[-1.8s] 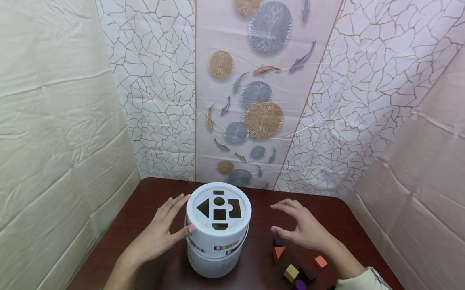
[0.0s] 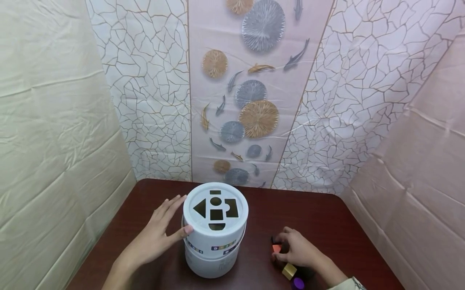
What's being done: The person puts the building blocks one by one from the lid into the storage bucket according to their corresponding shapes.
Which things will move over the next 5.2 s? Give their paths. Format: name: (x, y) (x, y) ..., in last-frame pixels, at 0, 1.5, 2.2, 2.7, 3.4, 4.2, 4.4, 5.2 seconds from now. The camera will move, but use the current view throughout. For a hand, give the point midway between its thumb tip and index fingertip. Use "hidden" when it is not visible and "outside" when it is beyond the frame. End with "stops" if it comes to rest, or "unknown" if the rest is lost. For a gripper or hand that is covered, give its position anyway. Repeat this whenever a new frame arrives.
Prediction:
orange triangular block: (276, 250) (278, 243) (275, 227) (268, 217) (256, 210) (237, 204) (232, 204) (212, 201)
right hand: (277, 248) (281, 241) (282, 224) (275, 215) (264, 208) (245, 202) (240, 202) (221, 199)

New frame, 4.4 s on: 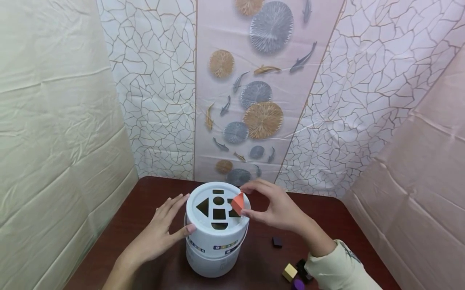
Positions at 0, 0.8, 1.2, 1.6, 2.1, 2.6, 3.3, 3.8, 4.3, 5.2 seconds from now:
orange triangular block: (238, 204) (218, 201) (211, 201) (207, 203) (203, 206) (203, 207) hidden hidden hidden hidden
right hand: (244, 202) (225, 199) (219, 199) (215, 200) (212, 203) (211, 202) (221, 204) (242, 207) (264, 213) (305, 235)

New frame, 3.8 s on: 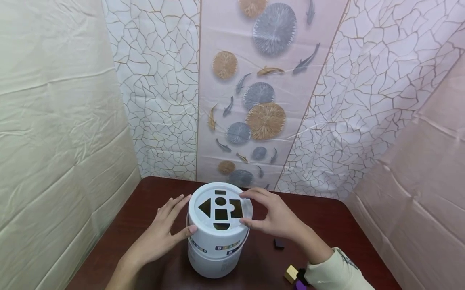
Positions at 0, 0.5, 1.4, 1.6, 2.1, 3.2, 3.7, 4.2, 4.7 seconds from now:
orange square block: hidden (321, 264) hidden hidden hidden (321, 249) (310, 227) (280, 216) (249, 207)
right hand: (244, 208) (266, 214) (307, 237) (314, 242) (321, 250) (321, 246) (311, 226) (282, 215) (251, 205)

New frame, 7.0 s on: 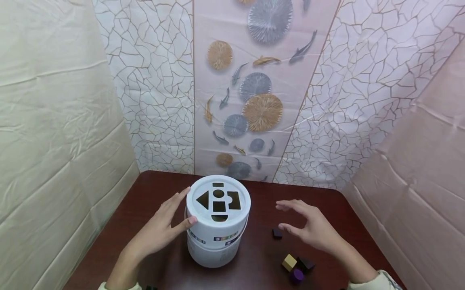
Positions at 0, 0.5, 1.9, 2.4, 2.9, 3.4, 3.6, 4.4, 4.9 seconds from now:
purple cylinder block: (297, 275) (297, 275) (299, 263) (300, 240) (290, 222) (277, 212) (268, 208) (234, 190) (221, 187)
right hand: (282, 214) (297, 236) (302, 263) (303, 240) (293, 223) (280, 213) (272, 208) (239, 189) (227, 186)

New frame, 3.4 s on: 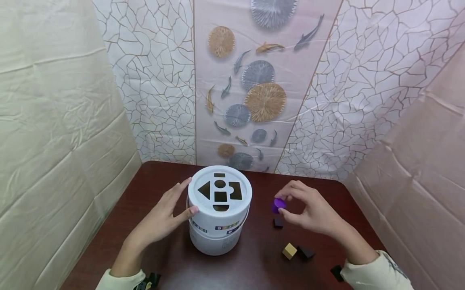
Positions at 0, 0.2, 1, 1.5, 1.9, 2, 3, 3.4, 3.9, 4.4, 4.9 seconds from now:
purple cylinder block: (279, 205) (270, 200) (236, 183) (223, 180) (220, 181) (219, 183) hidden hidden hidden hidden hidden
right hand: (282, 205) (274, 200) (241, 181) (229, 178) (227, 178) (226, 177) (273, 189) (279, 203) (281, 215) (282, 222) (284, 216)

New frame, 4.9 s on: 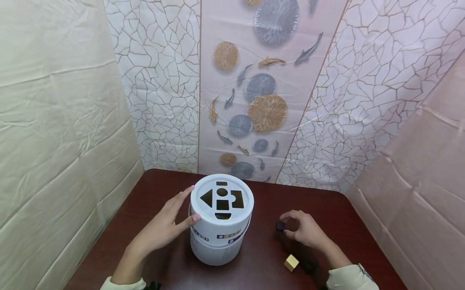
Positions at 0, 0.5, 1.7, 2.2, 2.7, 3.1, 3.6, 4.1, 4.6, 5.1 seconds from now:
dark purple square block: (280, 226) (278, 215) (260, 196) (245, 196) (227, 200) (220, 202) hidden hidden hidden hidden
right hand: (286, 225) (284, 214) (267, 195) (252, 196) (237, 199) (232, 200) (239, 199) (275, 208) (305, 226) (312, 256)

